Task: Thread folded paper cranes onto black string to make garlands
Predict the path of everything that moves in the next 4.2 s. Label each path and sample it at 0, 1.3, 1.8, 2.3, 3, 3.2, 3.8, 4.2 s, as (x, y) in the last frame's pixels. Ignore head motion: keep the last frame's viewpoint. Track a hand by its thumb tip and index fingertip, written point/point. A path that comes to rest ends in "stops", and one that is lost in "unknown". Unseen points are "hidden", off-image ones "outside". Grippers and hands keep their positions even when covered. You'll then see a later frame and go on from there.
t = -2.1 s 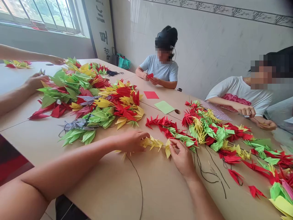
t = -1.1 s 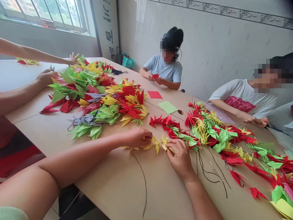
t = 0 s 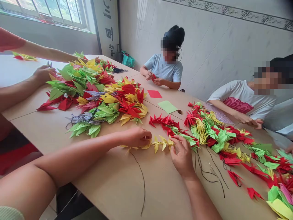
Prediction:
yellow paper crane garland on black string: (155, 144) (151, 146) (152, 145) (155, 143) (152, 143) (150, 145) (149, 146) (150, 148)
left hand: (148, 142)/(148, 143) (149, 143)/(153, 138) (150, 144)/(154, 141) (149, 143)/(153, 140) (146, 150)/(155, 138) (148, 152)/(158, 139) (140, 147)/(146, 135) (145, 150)/(150, 144)
right hand: (173, 145)/(169, 138) (159, 149)/(155, 144) (155, 148)/(152, 148) (162, 147)/(160, 147) (159, 146)/(156, 142) (157, 147)/(152, 145) (158, 147)/(156, 142) (153, 148)/(151, 147)

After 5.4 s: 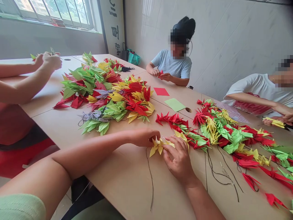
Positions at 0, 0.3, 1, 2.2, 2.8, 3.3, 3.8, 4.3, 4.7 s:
yellow paper crane garland on black string: (163, 144) (171, 144) (160, 139) (163, 141) (158, 137) (161, 140) (160, 144) (163, 141) (163, 141)
left hand: (152, 145)/(159, 142) (159, 151)/(164, 144) (148, 126)/(155, 128) (153, 142)/(158, 133) (148, 142)/(158, 127) (149, 140)/(160, 130) (148, 144)/(164, 127) (148, 147)/(161, 133) (151, 142)/(162, 135)
right hand: (167, 149)/(162, 146) (191, 139)/(190, 135) (179, 143)/(176, 136) (170, 148)/(170, 140) (165, 151)/(165, 141) (168, 148)/(171, 150) (161, 152)/(164, 150) (155, 156)/(156, 142) (159, 153)/(159, 146)

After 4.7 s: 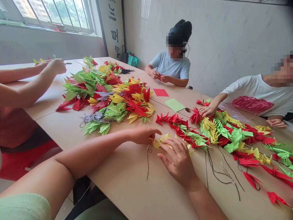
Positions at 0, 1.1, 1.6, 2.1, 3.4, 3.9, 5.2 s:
yellow paper crane garland on black string: (163, 141) (173, 142) (170, 150) (167, 162) (169, 158) (170, 159) (167, 158)
left hand: (151, 142)/(162, 135) (157, 132)/(160, 127) (157, 146)/(162, 141) (164, 150)/(166, 143) (183, 141)/(183, 138) (178, 139)/(184, 137) (182, 135)/(176, 129)
right hand: (159, 153)/(159, 146) (167, 162)/(169, 170) unknown

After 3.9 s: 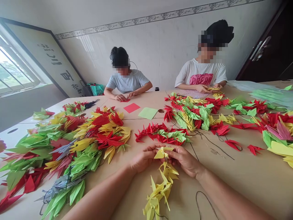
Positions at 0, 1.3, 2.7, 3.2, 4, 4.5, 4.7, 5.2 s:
yellow paper crane garland on black string: (161, 183) (159, 183) (165, 178) (167, 175) (168, 174) (166, 175) (169, 176) (169, 173)
left hand: (159, 155)/(165, 148) (160, 148)/(155, 143) (167, 158)/(165, 155) (166, 155)/(163, 152) (165, 155)/(161, 153) (164, 153)/(160, 154) (166, 155)/(163, 155) (164, 153)/(163, 148)
right hand: (164, 150)/(160, 150) (162, 156)/(161, 153) (163, 152)/(165, 151) (169, 144)/(164, 146) (170, 155)/(164, 145) (167, 158)/(163, 149) (164, 154)/(164, 153) (165, 151)/(167, 151)

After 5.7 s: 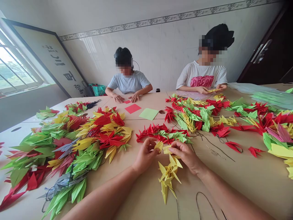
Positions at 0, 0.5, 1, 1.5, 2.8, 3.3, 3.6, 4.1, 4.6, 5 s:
yellow paper crane garland on black string: (168, 170) (167, 173) (165, 175) (162, 175) (164, 176) (167, 179) (167, 180) (168, 177) stops
left hand: (162, 148)/(158, 143) (159, 151)/(157, 151) (160, 157)/(161, 153) (159, 154)/(159, 151) (164, 155)/(162, 150) (165, 165)/(168, 154) (168, 164)/(167, 157) (164, 158)/(166, 147) (166, 164)/(168, 151) (163, 160)/(167, 160)
right hand: (168, 147)/(172, 151) (166, 151)/(169, 151) (166, 148)/(166, 150) (167, 147)/(164, 149) (167, 155)/(162, 155) (166, 158)/(160, 160) (166, 157)/(162, 155) (169, 151)/(165, 149) (165, 158)/(165, 156) (167, 155)/(167, 153)

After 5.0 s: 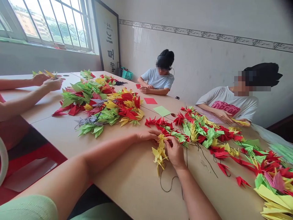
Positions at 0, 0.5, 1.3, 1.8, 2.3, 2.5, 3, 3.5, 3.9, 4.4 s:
yellow paper crane garland on black string: (160, 153) (158, 155) (157, 152) (157, 151) (157, 148) (158, 147) (163, 144) (162, 148) (163, 149) (163, 145)
left hand: (162, 140)/(164, 142) (162, 139)/(163, 138) (163, 139)/(161, 138) (163, 138)/(161, 137) (162, 135)/(160, 136) (162, 134)/(160, 135) (163, 134)/(161, 136) (163, 144)/(166, 143) (162, 148)/(164, 144) (163, 137)/(160, 139)

